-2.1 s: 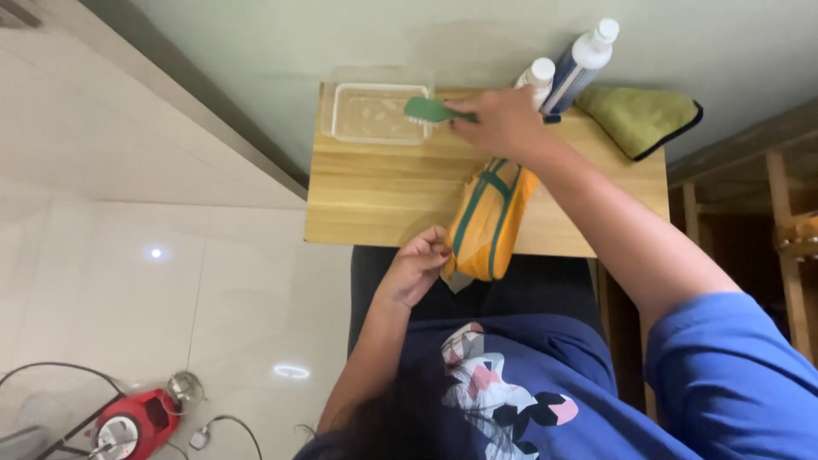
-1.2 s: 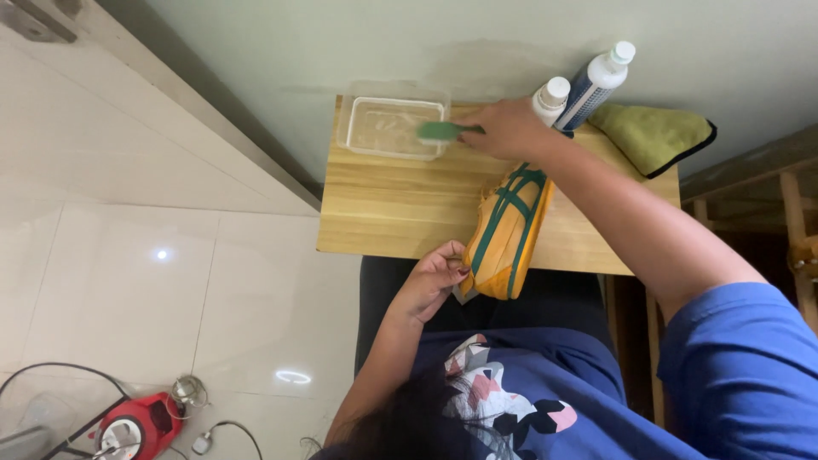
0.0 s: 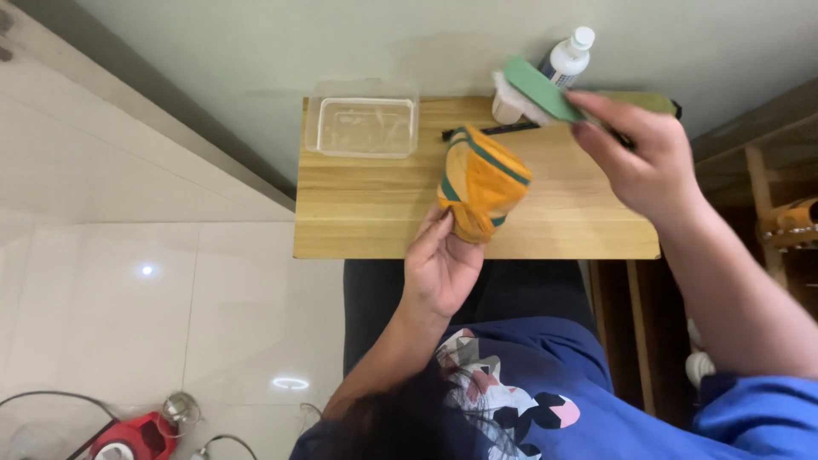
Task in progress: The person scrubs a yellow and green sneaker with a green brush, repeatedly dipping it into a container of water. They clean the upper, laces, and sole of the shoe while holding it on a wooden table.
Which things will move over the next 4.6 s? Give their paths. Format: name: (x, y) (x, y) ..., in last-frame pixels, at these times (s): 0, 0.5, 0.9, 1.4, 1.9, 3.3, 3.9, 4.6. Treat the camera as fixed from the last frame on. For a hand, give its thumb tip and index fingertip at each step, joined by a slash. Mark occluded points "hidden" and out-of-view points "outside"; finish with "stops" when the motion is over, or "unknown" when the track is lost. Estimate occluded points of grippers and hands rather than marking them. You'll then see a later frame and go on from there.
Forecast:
yellow and green sneaker: (482, 181) (500, 190) (504, 190) (509, 190) (510, 193) (500, 195) stops
green scrub brush: (552, 98) (581, 202) (590, 204) (611, 198) (603, 204) (559, 221) (568, 220) (581, 200)
left hand: (450, 218)/(453, 188) (516, 233)/(503, 194) (524, 232)/(509, 189) (523, 232)/(507, 193) (532, 240)/(510, 201) (510, 239)/(494, 208) (526, 261)/(488, 203) (514, 263)/(478, 200)
right hand: (579, 127)/(573, 97) (601, 233)/(604, 207) (605, 236)/(618, 208) (626, 229)/(632, 207) (609, 231)/(620, 211) (577, 245)/(582, 225) (582, 244)/(588, 225) (587, 230)/(596, 208)

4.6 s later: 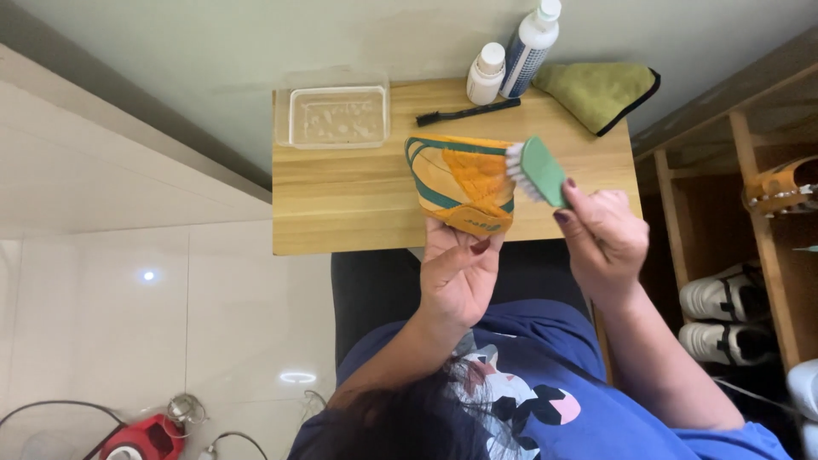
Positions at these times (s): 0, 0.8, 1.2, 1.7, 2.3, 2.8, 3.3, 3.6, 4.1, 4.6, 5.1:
yellow and green sneaker: (464, 181) (482, 201) (479, 199) (493, 182) (497, 185) (506, 182) stops
green scrub brush: (548, 180) (515, 196) (496, 195) (481, 191) (495, 193) (502, 203) (513, 198) (504, 196) (535, 189) (516, 193) (502, 193)
left hand: (484, 250)/(443, 188) (428, 227)/(450, 177) (437, 210)/(424, 187) (425, 205)/(436, 203) (449, 210)/(450, 217) (462, 214)/(473, 219) (471, 217)/(481, 217) (469, 217)/(480, 215) (474, 223)/(484, 219) (471, 220)/(481, 216) (467, 217)/(475, 214)
right hand: (557, 210)/(563, 188) (531, 226)/(536, 203) (512, 224)/(514, 202) (500, 217)/(493, 200) (509, 219)/(505, 201) (514, 231)/(514, 228) (525, 228)/(522, 220) (521, 227)/(516, 209) (551, 219)/(550, 200) (531, 225)/(525, 210) (518, 222)/(513, 204)

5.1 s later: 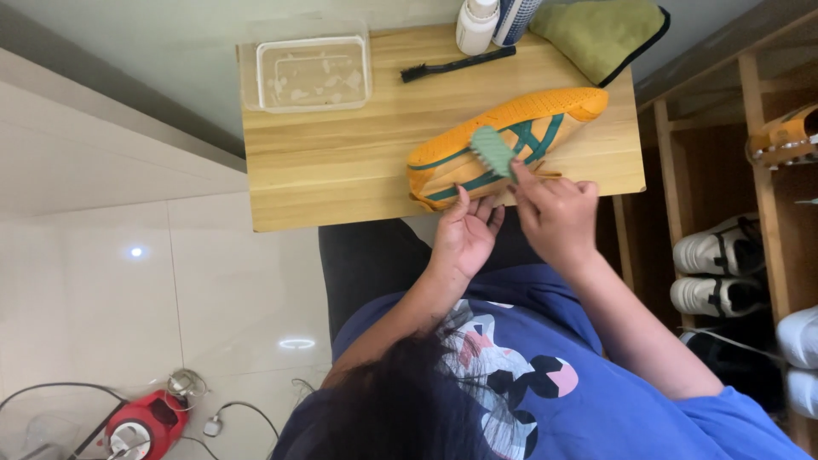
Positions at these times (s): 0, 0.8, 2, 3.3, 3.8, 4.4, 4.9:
yellow and green sneaker: (502, 146) (502, 144) (462, 165) (467, 167) (471, 168) stops
green scrub brush: (500, 157) (522, 131) (351, 59) (338, 55) (325, 66) (341, 82) (343, 78)
left hand: (461, 184)/(470, 180) (459, 182)/(467, 184) (426, 189)/(439, 190) (430, 191)/(443, 189) (434, 192)/(442, 189) (428, 193)/(435, 193) (430, 193)/(436, 193)
right hand: (516, 188)/(512, 169) (537, 162)/(531, 139) (362, 55)/(365, 53) (349, 56)/(352, 56) (346, 67)/(333, 54) (361, 73)/(340, 42) (363, 76)/(346, 45)

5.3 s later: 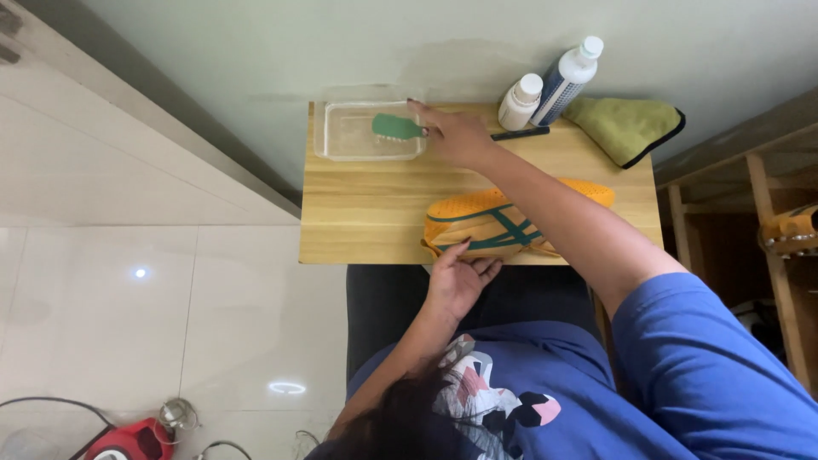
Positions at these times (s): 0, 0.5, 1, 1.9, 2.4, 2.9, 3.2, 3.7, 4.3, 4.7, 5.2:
yellow and green sneaker: (514, 222) (514, 220) (514, 219) (535, 200) stops
green scrub brush: (405, 129) (413, 132) (410, 136) (557, 227) (546, 231) (549, 227) (543, 232) (562, 205) (566, 211) (560, 212) (575, 198)
left hand: (466, 239)/(475, 238) (456, 245)/(469, 243) (441, 247)/(463, 236) (473, 242)/(502, 222) (467, 244)/(507, 227) (468, 245)/(509, 226) (468, 246)/(505, 226) (462, 246)/(498, 227) stops
right hand: (426, 127)/(410, 102) (432, 131)/(416, 101) (441, 134)/(418, 103) (572, 250)/(574, 227) (561, 256)/(562, 238) (563, 247)/(561, 231) (554, 252)/(553, 234) (575, 226)/(574, 211) (582, 232)/(580, 217) (574, 233)/(573, 214) (588, 216)/(587, 200)

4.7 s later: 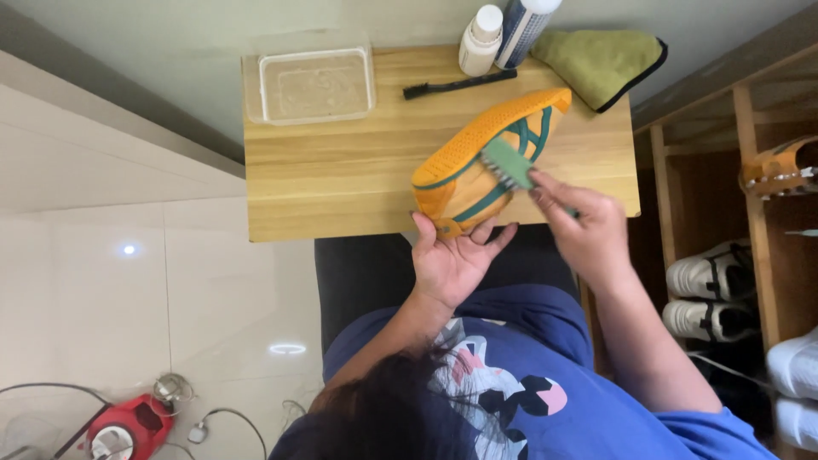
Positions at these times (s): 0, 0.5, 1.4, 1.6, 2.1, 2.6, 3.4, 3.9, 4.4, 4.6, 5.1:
green scrub brush: (516, 170) (533, 153) (509, 178) (514, 172) (485, 199) (517, 166) (488, 197) (487, 203) (522, 166) (492, 193) (490, 192)
right hand: (531, 193)/(530, 171) (547, 172)/(546, 154) (520, 201)/(519, 183) (527, 191)/(526, 174) (504, 219)/(500, 208) (527, 193)/(531, 174) (515, 216)/(506, 203) (517, 216)/(505, 213) (541, 192)/(534, 175) (515, 217)/(509, 200) (514, 218)/(509, 203)

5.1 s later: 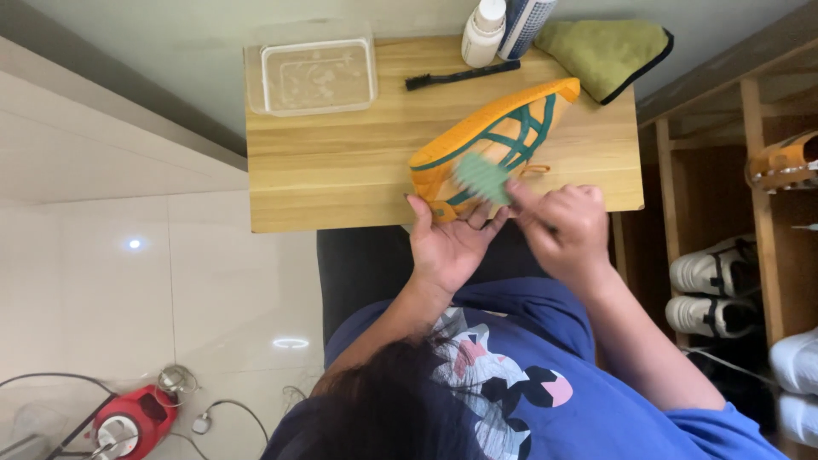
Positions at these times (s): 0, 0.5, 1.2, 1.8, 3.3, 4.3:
green scrub brush: (492, 183) (500, 175) (527, 156) (515, 161) (539, 141) (542, 139)
left hand: (408, 197)/(451, 180) (406, 196)/(450, 177) (405, 201)/(448, 184) (444, 199)/(447, 195) (470, 203)/(461, 196) (466, 198)/(461, 196)
right hand: (516, 209)/(511, 194) (521, 201)/(515, 197) (541, 182)/(537, 163) (533, 189)/(529, 172) (563, 173)/(553, 161) (556, 167)/(553, 157)

